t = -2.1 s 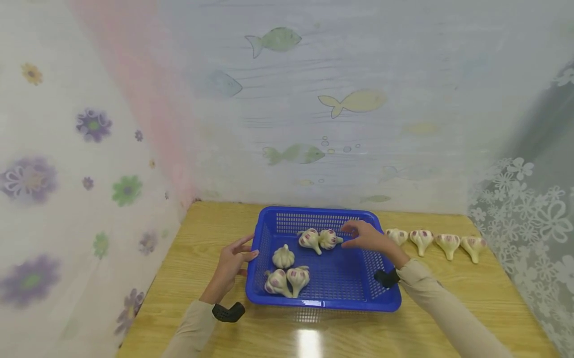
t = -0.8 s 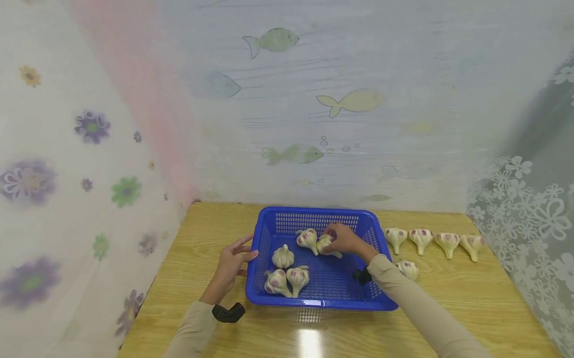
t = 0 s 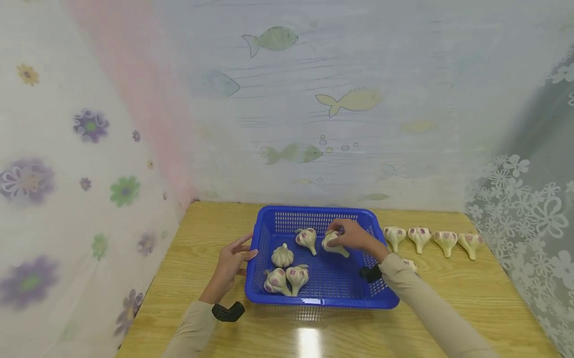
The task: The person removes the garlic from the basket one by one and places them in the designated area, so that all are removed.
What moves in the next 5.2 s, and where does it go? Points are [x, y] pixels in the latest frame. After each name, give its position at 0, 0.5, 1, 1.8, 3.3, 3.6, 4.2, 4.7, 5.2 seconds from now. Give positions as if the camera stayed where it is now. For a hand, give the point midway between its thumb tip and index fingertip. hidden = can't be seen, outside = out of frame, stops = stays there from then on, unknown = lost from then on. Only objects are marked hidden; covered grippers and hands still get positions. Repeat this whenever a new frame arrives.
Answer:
white garlic bulb with purple streaks: [334, 243] [339, 240] [347, 238] [363, 238] [398, 243] [406, 245] [419, 252] [425, 258] [431, 265]
right hand: [325, 239] [330, 233] [339, 232] [357, 231] [393, 234] [401, 235] [413, 240] [423, 245] [428, 252]

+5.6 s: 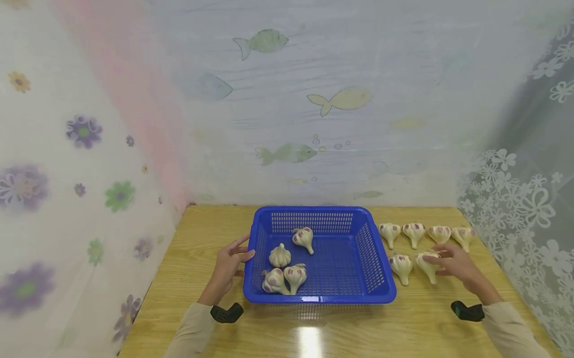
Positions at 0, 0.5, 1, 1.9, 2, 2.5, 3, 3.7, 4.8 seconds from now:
right hand: [426, 253] [427, 256] [428, 255] [416, 237] [409, 235] [377, 228] [354, 228] [333, 229] [302, 232]

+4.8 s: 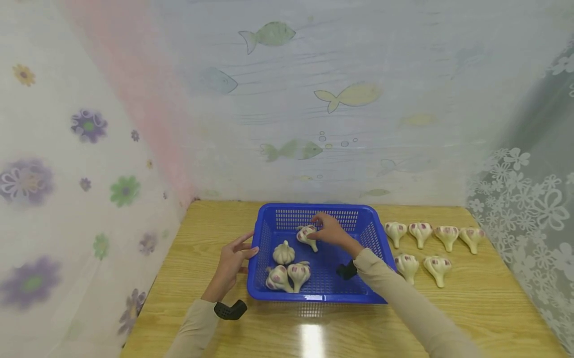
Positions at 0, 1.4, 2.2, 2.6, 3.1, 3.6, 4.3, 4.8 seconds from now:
white garlic bulb with purple streaks: [308, 236] [312, 238] [326, 234] [333, 231] [344, 229] [355, 227] [373, 225] [390, 224]
right hand: [307, 229] [305, 234] [317, 230] [325, 227] [334, 225] [346, 222] [364, 218] [381, 218]

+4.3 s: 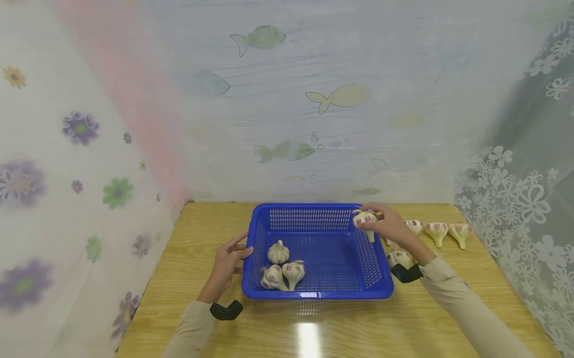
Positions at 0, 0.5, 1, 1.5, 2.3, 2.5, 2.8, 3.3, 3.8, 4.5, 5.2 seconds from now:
white garlic bulb with purple streaks: [365, 223] [382, 221] [394, 225] [407, 227] [426, 235] [431, 237] [436, 241] [445, 248] [456, 257] [455, 265] [453, 264]
right hand: [356, 216] [372, 215] [386, 218] [398, 221] [417, 227] [422, 230] [428, 232] [438, 239] [450, 247] [449, 254] [449, 253]

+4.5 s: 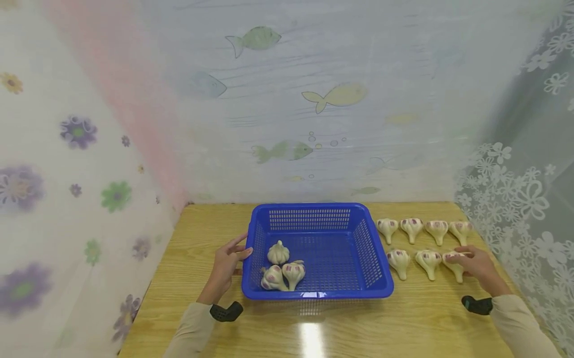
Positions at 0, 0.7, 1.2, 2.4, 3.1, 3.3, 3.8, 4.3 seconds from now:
right hand: [449, 252] [449, 251] [448, 251] [403, 229] [357, 232] [348, 235] [330, 241] [317, 249]

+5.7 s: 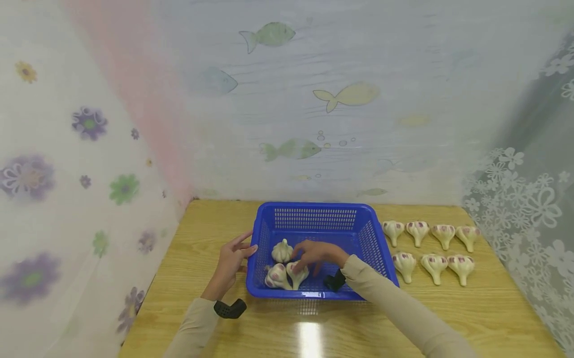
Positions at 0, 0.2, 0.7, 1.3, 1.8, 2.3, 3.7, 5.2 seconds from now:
white garlic bulb with purple streaks: [297, 272] [297, 273] [299, 272] [309, 261] [320, 254] [338, 249] [388, 240] [444, 246]
right hand: [290, 265] [290, 266] [292, 268] [302, 258] [314, 252] [330, 245] [380, 234] [438, 237]

